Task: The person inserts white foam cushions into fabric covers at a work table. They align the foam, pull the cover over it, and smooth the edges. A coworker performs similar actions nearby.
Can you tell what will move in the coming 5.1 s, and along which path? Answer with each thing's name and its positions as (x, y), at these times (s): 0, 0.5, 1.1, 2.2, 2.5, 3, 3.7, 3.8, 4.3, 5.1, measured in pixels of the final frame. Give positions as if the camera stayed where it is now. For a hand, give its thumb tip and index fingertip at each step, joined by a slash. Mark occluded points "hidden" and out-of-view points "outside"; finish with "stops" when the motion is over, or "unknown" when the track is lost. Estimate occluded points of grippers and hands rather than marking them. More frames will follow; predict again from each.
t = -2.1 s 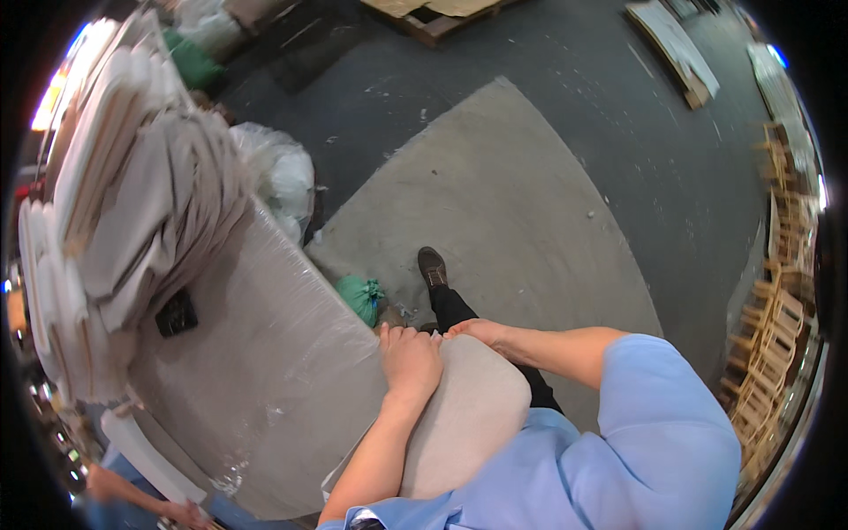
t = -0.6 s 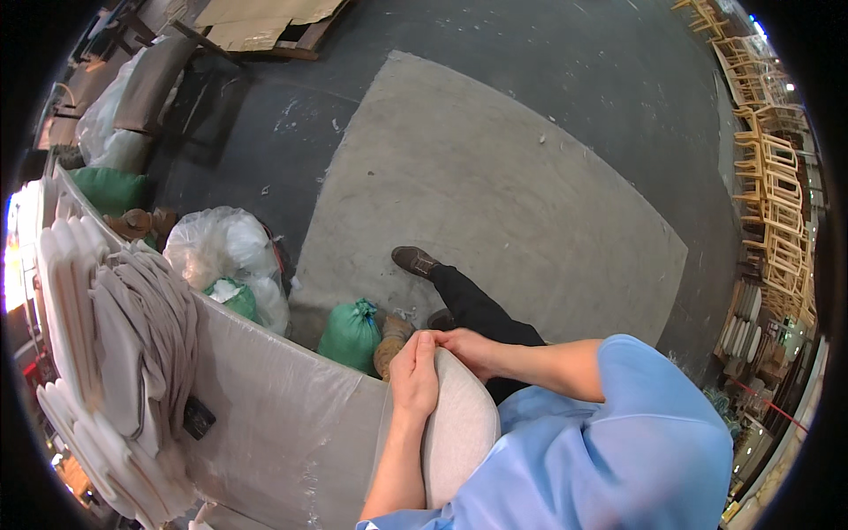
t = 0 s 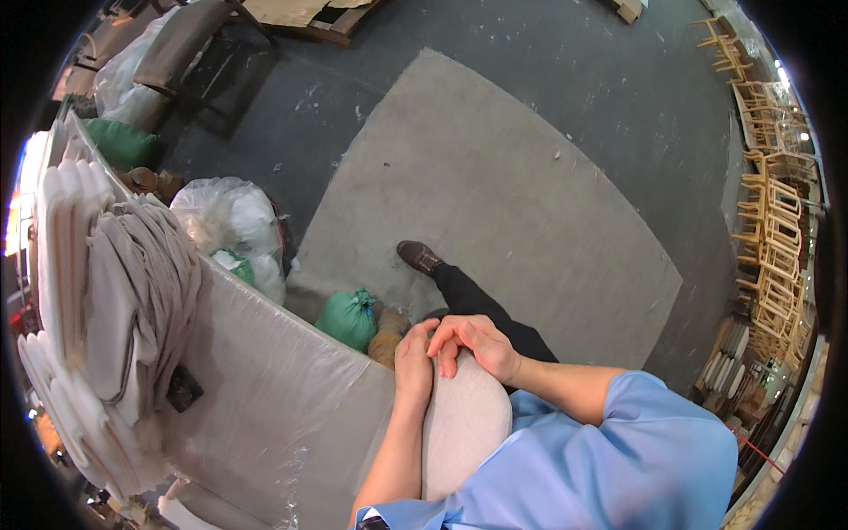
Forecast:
foam cushion in grey fabric cover: (465, 421) (448, 421) (451, 421) (461, 423) (470, 424) (482, 418) (438, 402) (434, 400) (361, 453) (373, 517)
left hand: (415, 326)/(436, 322) (378, 347)/(372, 305) (403, 342)/(399, 319) (416, 341)/(433, 333) (448, 330)/(459, 343) (422, 314)/(437, 312) outside outside (410, 514)/(383, 476) outside
right hand: (463, 322)/(434, 354) (416, 308)/(403, 341) (433, 295)/(412, 295) (389, 318)/(387, 344) (476, 278)/(456, 287) (446, 363)/(453, 327) (432, 324)/(451, 325) (431, 317)/(449, 322) (405, 336)/(406, 345) (384, 466)/(371, 442)

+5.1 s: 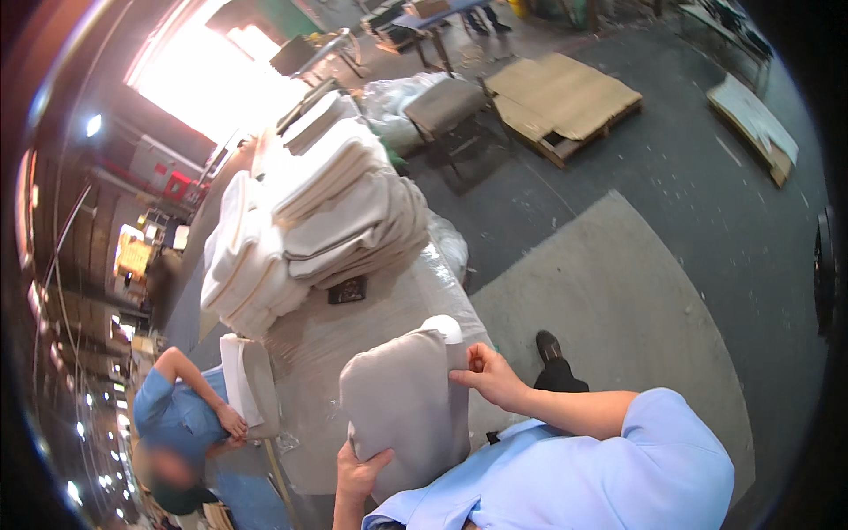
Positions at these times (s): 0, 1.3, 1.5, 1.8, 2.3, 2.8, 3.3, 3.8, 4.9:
foam cushion in grey fabric cover: (405, 411) (476, 384) (475, 384) (475, 383) (474, 384) (474, 388) (486, 394) (491, 405) (521, 421)
left hand: (391, 453)/(380, 430) (531, 331)/(517, 337) (529, 335)/(516, 336) (528, 337)/(515, 336) (520, 342)/(511, 345) (517, 352)/(510, 350) (532, 346)/(530, 348) (525, 353)/(521, 357) (529, 354)/(526, 359)
right hand: (451, 374)/(455, 360) (518, 356)/(510, 368) (519, 354)/(511, 365) (520, 354)/(513, 366) (522, 357)/(515, 366) (522, 356)/(515, 369) (532, 357)/(520, 367) (521, 357)/(511, 364) (521, 382)/(522, 387)

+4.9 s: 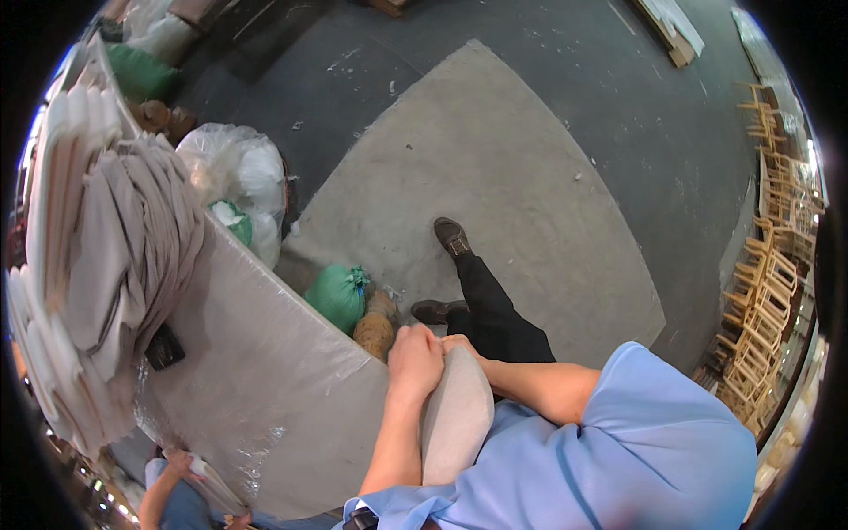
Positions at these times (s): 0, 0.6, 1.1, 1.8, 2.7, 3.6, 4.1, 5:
foam cushion in grey fabric cover: (454, 413) (434, 423) (439, 417) (397, 422) (419, 417) (418, 432) (407, 448) (407, 416)
left hand: (434, 334)/(430, 338) (426, 324)/(436, 309) (400, 423)/(394, 412) (338, 426)/(338, 423) (364, 440)/(374, 439) (379, 456)/(391, 458) (412, 475)/(403, 452) (406, 469)/(389, 462)
right hand: (425, 346)/(429, 353) (404, 343)/(404, 352) (456, 312)/(431, 337) (336, 325)/(344, 326) (344, 382)/(354, 365) (341, 394)/(349, 381) (385, 445)/(379, 419) (342, 363)/(330, 325)

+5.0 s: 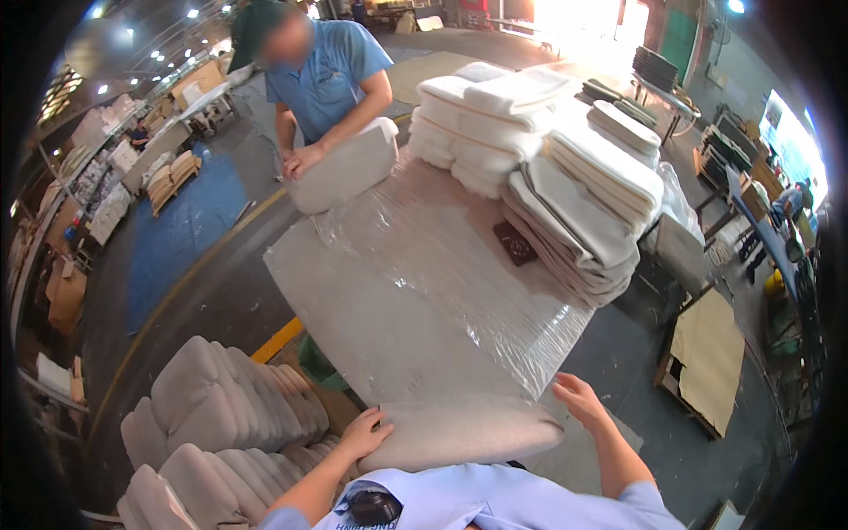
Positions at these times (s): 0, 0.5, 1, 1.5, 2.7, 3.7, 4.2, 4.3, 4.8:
foam cushion in grey fabric cover: (461, 429) (478, 360) (453, 368) (458, 421) (452, 434) (463, 435) (471, 444) (467, 441) (469, 432)
left hand: (395, 426)/(382, 409) (402, 398)/(371, 372) (365, 388)/(401, 392) (436, 416)/(428, 419) (430, 392)/(422, 393) (411, 460)/(401, 435) (410, 436)/(394, 408) (408, 426)/(395, 399) (449, 444)/(449, 426)
right hand: (547, 388)/(548, 379) (587, 330)/(588, 309) (517, 406)/(509, 364) (481, 448)/(450, 427) (446, 391)/(451, 390) (511, 434)/(542, 389) (505, 404)/(536, 387) (507, 394)/(533, 381) (466, 444)/(464, 424)

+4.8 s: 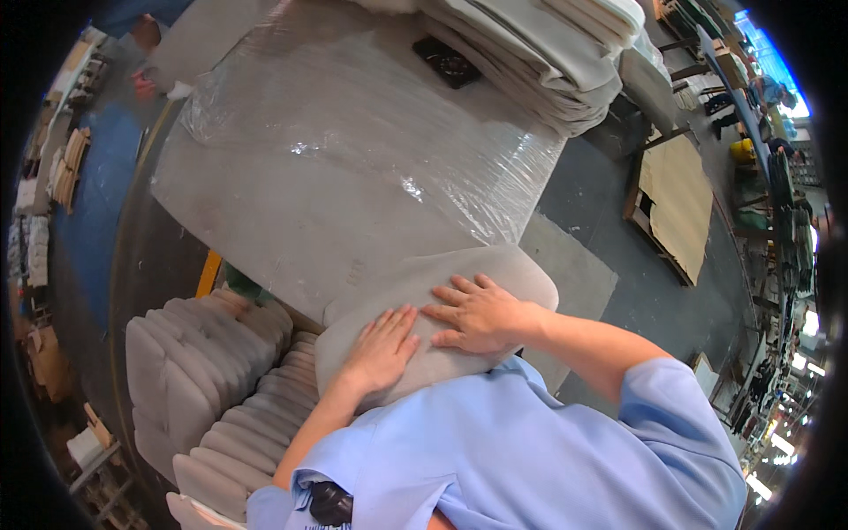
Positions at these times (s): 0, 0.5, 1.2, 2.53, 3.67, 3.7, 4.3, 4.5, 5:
foam cushion in grey fabric cover: (435, 318) (429, 314) (459, 287) (498, 289) (423, 282) (423, 282) (428, 300) (428, 293) (422, 301)
left hand: (414, 339)/(409, 310) (382, 315)/(379, 298) (354, 269)/(342, 251) (410, 248)/(410, 252) (374, 259)/(370, 266) (376, 259)/(372, 265) (381, 279)/(372, 284) (381, 269)/(373, 273) (347, 286)/(339, 290)
right hand: (435, 341)/(427, 308) (426, 307)/(421, 283) (509, 211)/(504, 201) (452, 329)/(453, 313) (429, 255)/(428, 255) (429, 255)/(428, 255) (417, 245)/(423, 249) (416, 239)/(423, 241) (416, 251)/(426, 252)

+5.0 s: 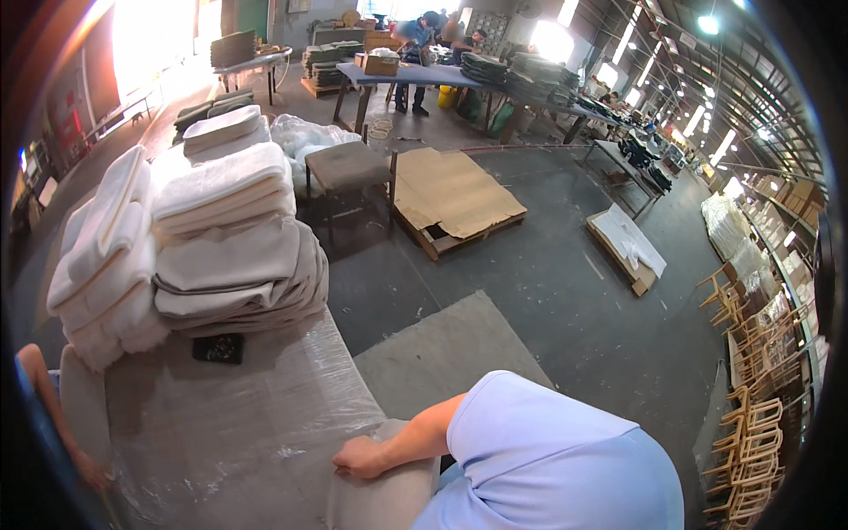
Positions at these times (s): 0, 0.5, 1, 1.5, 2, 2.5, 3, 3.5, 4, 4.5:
foam cushion in grey fabric cover: (382, 490) (380, 486) (391, 484) (392, 504) (392, 499) (394, 500) (395, 498) (395, 504) (389, 510) (391, 511)
left hand: (337, 529)/outside (342, 529)/(334, 523) (379, 510)/(361, 497) (364, 523)/(350, 509) (373, 517)/(349, 506) (347, 498)/(342, 507) (340, 497)/(343, 506) outside outside/(389, 529) outside
right hand: (338, 475)/(344, 467) (385, 514)/(367, 506) (389, 509)/(369, 503) (354, 473)/(340, 473) (366, 452)/(366, 443) (342, 452)/(340, 455) (337, 449)/(345, 450) (335, 449)/(339, 450) (407, 488)/(391, 483) (380, 480)/(371, 477)

